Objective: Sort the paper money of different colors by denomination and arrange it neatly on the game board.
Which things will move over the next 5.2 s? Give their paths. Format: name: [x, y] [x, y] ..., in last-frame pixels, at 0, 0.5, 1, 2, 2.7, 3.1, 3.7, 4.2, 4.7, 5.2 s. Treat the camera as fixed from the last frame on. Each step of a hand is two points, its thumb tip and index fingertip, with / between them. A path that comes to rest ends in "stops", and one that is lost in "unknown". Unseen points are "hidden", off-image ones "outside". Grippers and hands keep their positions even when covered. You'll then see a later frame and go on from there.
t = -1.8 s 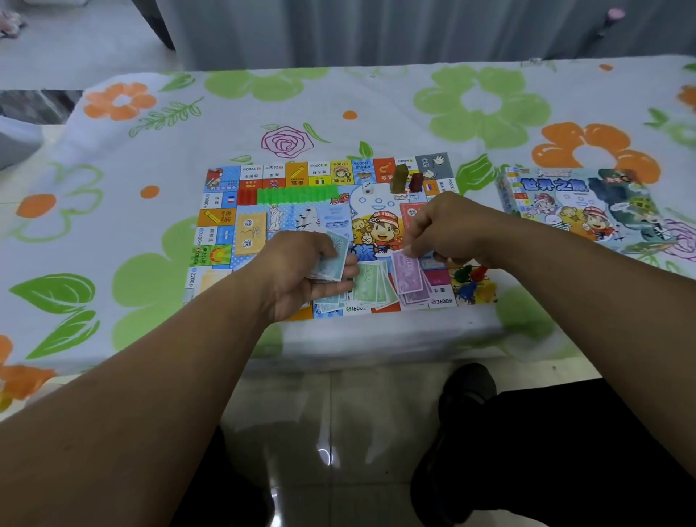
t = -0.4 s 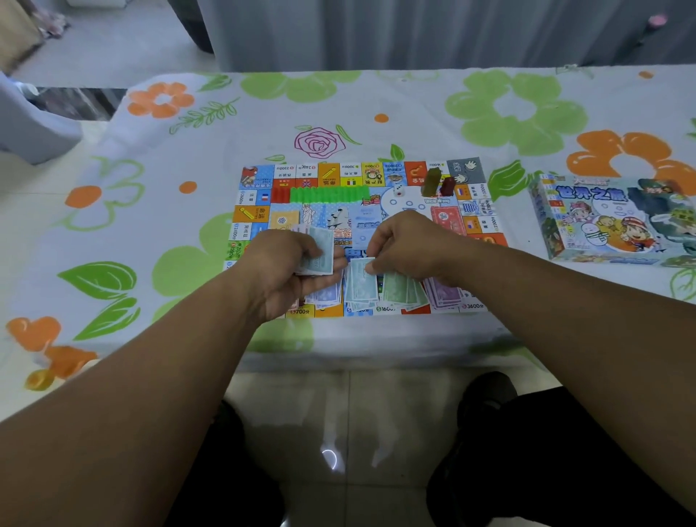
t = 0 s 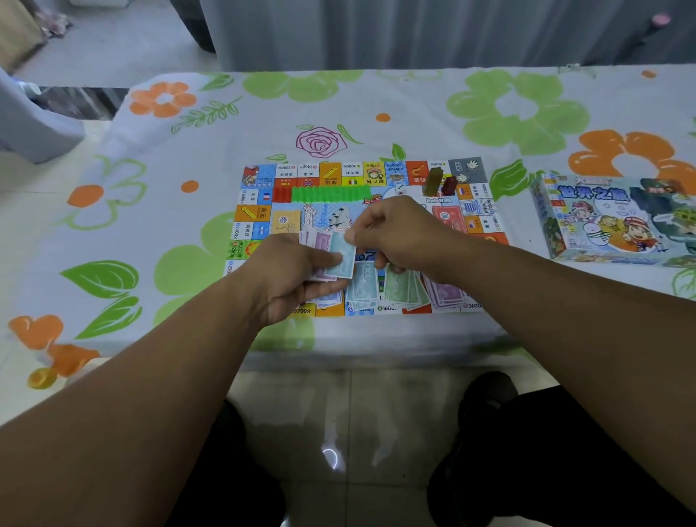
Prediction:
stack of mixed paper money: [318, 250] [308, 256] [322, 251] [370, 258] [374, 257] [365, 254] [359, 257] [343, 250] [324, 252] [333, 257]
teal banknote: [340, 255] [363, 278] [365, 282] hidden hidden hidden hidden hidden hidden hidden
purple banknote: hidden [309, 256] [347, 258] [445, 276] [443, 284] stops
green banknote: hidden hidden hidden [370, 258] [383, 257] [394, 257] [402, 282] stops
teal banknote: hidden hidden hidden hidden hidden hidden [365, 257] [376, 254] [365, 280] [365, 280]
green banknote: hidden hidden hidden hidden hidden hidden hidden [344, 250] [326, 252] [361, 250]
left hand: [341, 263]/[345, 250] [312, 256]/[324, 251] [347, 265]/[348, 252] [375, 257]/[388, 254] [385, 266]/[391, 250] [384, 262]/[385, 252] [362, 263]/[372, 253] [353, 253]/[359, 250] [325, 253]/[340, 248] [351, 253]/[354, 251]
right hand: [348, 234]/[357, 242] [367, 263]/[373, 263] [351, 240]/[359, 243] [457, 262]/[456, 259] [421, 245]/[426, 247] [401, 243]/[405, 242] [401, 252]/[405, 252] [387, 239]/[390, 242] [377, 254]/[382, 254] [373, 242]/[379, 239]

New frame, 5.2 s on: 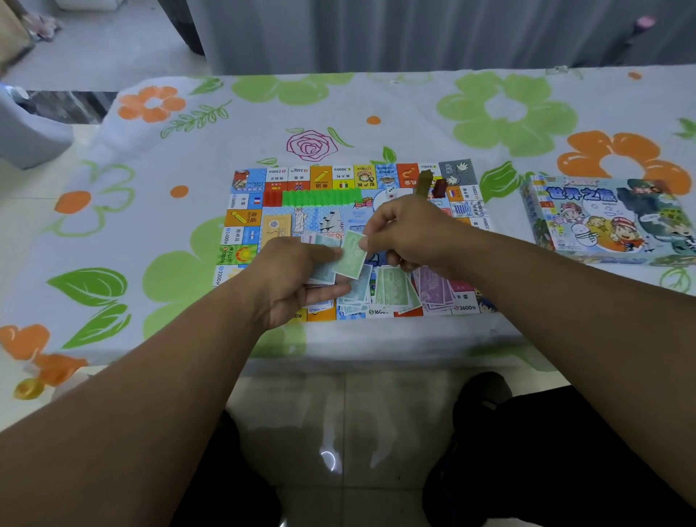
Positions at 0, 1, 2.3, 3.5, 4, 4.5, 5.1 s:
stack of mixed paper money: [323, 261] [338, 257] [320, 263] [356, 260] [377, 260] [385, 260] [384, 263]
green banknote: [351, 254] [393, 286] [393, 286] hidden hidden hidden hidden
teal banknote: [323, 261] [356, 261] [355, 290] hidden hidden hidden hidden
green banknote: hidden hidden [368, 256] [397, 287] stops
purple banknote: hidden hidden [320, 263] [406, 262] [435, 281] [435, 281] hidden
purple banknote: hidden hidden hidden [357, 260] [379, 259] [400, 260] [435, 283]
left hand: [341, 258]/[344, 255] [360, 270]/[361, 258] [330, 260]/[338, 262] [367, 261]/[372, 259] [384, 257]/[391, 258] [398, 265]/[403, 258] [384, 266]/[397, 259]
right hand: [363, 246]/[369, 243] [359, 236]/[370, 247] [385, 242]/[386, 244] [414, 247]/[415, 247] [445, 265]/[443, 260] [411, 243]/[416, 242] [441, 263]/[441, 258]

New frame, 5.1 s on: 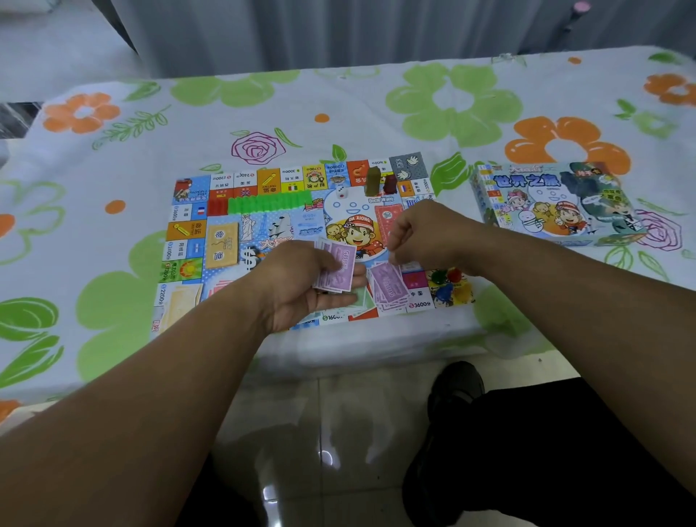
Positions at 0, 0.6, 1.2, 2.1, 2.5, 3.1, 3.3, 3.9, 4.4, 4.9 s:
stack of mixed paper money: [335, 266] [329, 268] [331, 266] [320, 267] [300, 267] [253, 275] [262, 275] [247, 273] [271, 272] [287, 272]
purple banknote: [339, 266] [374, 264] [388, 283] hidden hidden hidden hidden hidden hidden hidden
purple banknote: hidden [330, 268] [347, 263] [388, 287] [388, 287] [388, 287] [388, 287] [388, 287] [388, 287] hidden
teal banknote: hidden hidden hidden [322, 267] [317, 266] [307, 288] [307, 289] hidden hidden hidden
teal banknote: hidden hidden hidden hidden hidden [251, 276] [265, 273] [305, 285] [312, 292] hidden
purple banknote: hidden hidden hidden hidden hidden hidden hidden [247, 274] [286, 272] [363, 269]
left hand: [334, 269]/[348, 262] [343, 263]/[353, 263] [344, 267]/[353, 259] [314, 273]/[333, 263] [315, 274]/[323, 257] [250, 272]/[271, 266] [265, 273]/[281, 265] [251, 266]/[269, 263] [285, 271]/[296, 266] [289, 270]/[311, 266]
right hand: [392, 262]/[392, 257] [382, 248]/[385, 249] [360, 238]/[374, 247] [368, 252]/[371, 252] [319, 244]/[328, 245] [312, 266]/[319, 265] [291, 247]/[308, 255] [312, 268]/[319, 268] [284, 247]/[301, 253] [367, 254]/[369, 254]

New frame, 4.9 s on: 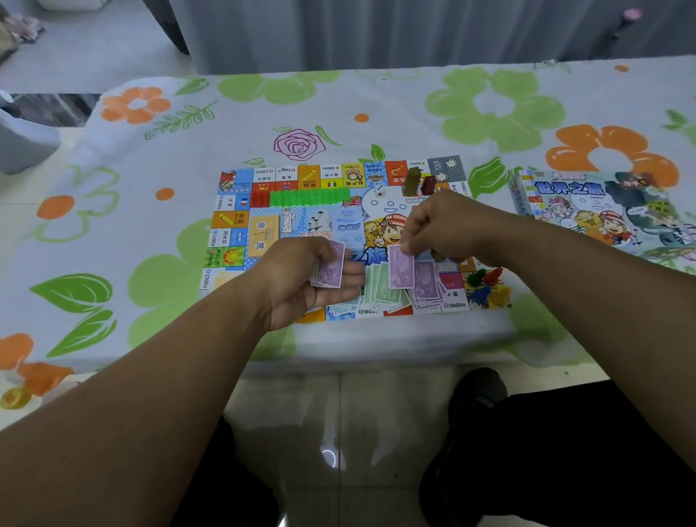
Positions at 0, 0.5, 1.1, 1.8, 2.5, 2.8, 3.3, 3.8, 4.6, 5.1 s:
stack of mixed paper money: [328, 264] [358, 263] [375, 258] [379, 263] [332, 263] [341, 265] [346, 263] [351, 266] [300, 270] [313, 267]
purple banknote: [401, 266] [427, 280] [427, 280] hidden hidden hidden hidden hidden hidden hidden
purple banknote: [328, 264] [363, 263] [401, 256] [427, 282] [427, 282] [427, 282] hidden hidden hidden hidden
green banknote: hidden hidden [373, 258] [379, 263] [386, 285] stops
purple banknote: hidden hidden hidden hidden [333, 263] [353, 264] [420, 266] [425, 285] stops
teal banknote: hidden hidden hidden hidden hidden hidden [347, 263] [355, 266] [346, 285] [346, 298]
green banknote: hidden hidden hidden hidden hidden hidden hidden hidden [301, 270] [346, 263]
left hand: [330, 262]/[351, 260] [355, 265]/[373, 260] [398, 258]/[399, 254] [377, 267]/[389, 260] [332, 257]/[353, 260] [349, 263]/[363, 260] [346, 256]/[368, 262] [352, 263]/[366, 261] [296, 264]/[313, 263] [332, 260]/[339, 262]
right hand: [407, 252]/[408, 252] [433, 262]/[433, 260] [404, 233]/[411, 241] [421, 246]/[424, 248] [396, 262]/[395, 257] [360, 240]/[373, 247] [423, 252]/[425, 251] [391, 246]/[397, 247] [350, 263]/[355, 261] [358, 246]/[363, 247]

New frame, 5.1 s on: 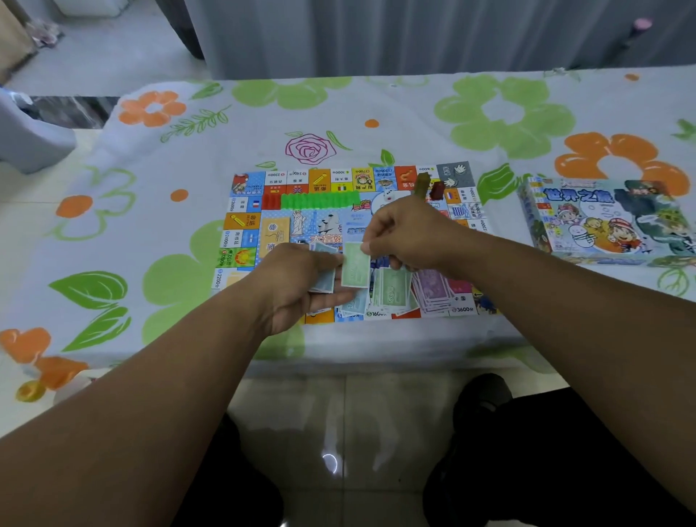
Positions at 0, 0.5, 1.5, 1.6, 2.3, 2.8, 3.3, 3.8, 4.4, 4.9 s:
stack of mixed paper money: [323, 268] [334, 267] [296, 261] [300, 263] [290, 275] [252, 271] hidden hidden hidden hidden
green banknote: [356, 265] [392, 283] [395, 293] [395, 293] [395, 293] [395, 293] [395, 293] [395, 293] [395, 293] hidden
teal banknote: [323, 268] [335, 267] [356, 285] [357, 286] [354, 292] [354, 292] [354, 292] [354, 292] [354, 292] hidden
blue banknote: hidden hidden [296, 261] [300, 263] [301, 276] [312, 289] hidden hidden hidden hidden
blue banknote: hidden hidden hidden hidden hidden [252, 271] [282, 275] [309, 288] stops
left hand: [341, 262]/[348, 265] [330, 264]/[352, 268] [300, 251]/[312, 253] [302, 252]/[315, 256] [298, 268]/[312, 263] [262, 267]/[271, 263] [293, 278]/[304, 280] [272, 280]/[280, 284] [268, 275]/[276, 275] [184, 283]/[186, 279]
right hand: [367, 249]/[372, 250] [400, 267]/[404, 267] [362, 269]/[368, 269] [362, 268]/[366, 266] [312, 258]/[316, 256] [319, 272]/[321, 264] [290, 261]/[291, 257] [312, 268]/[318, 266] [298, 260]/[305, 260] [243, 264]/[252, 261]

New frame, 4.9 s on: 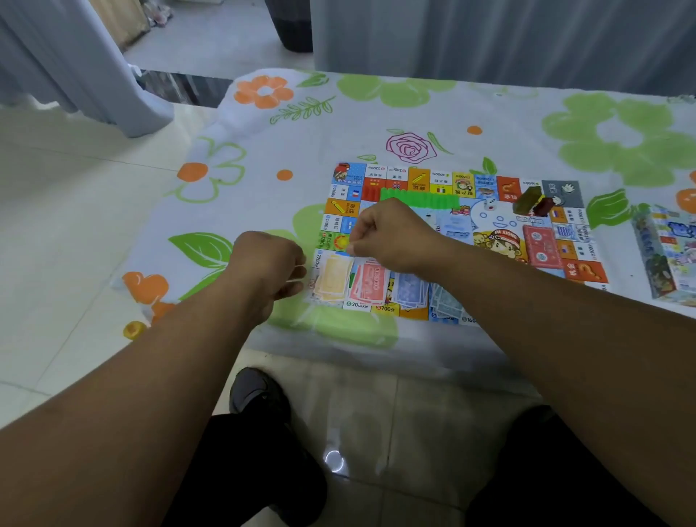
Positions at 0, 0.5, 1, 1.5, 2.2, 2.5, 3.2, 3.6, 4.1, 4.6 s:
stack of yellow paper money: [332, 277] [331, 274] [329, 274] [332, 275] [353, 260] [377, 250] [375, 250] [377, 251] [373, 253] [370, 254]
left hand: [298, 257]/[303, 254] [332, 301]/[318, 269] [322, 298]/[315, 278] [321, 295]/[316, 278] [355, 272]/[374, 261] [381, 270]/[397, 258] [373, 263]/[394, 255] [377, 265]/[396, 255] [372, 259]/[389, 253] [369, 261]/[385, 249]
right hand: [350, 249]/[357, 247] [342, 271]/[339, 248] [339, 276]/[346, 267] [337, 272]/[341, 262] [339, 233]/[354, 241] [362, 217]/[383, 237] [394, 232]/[382, 227] [392, 231]/[379, 224] [389, 235]/[379, 231] [386, 237]/[379, 230]

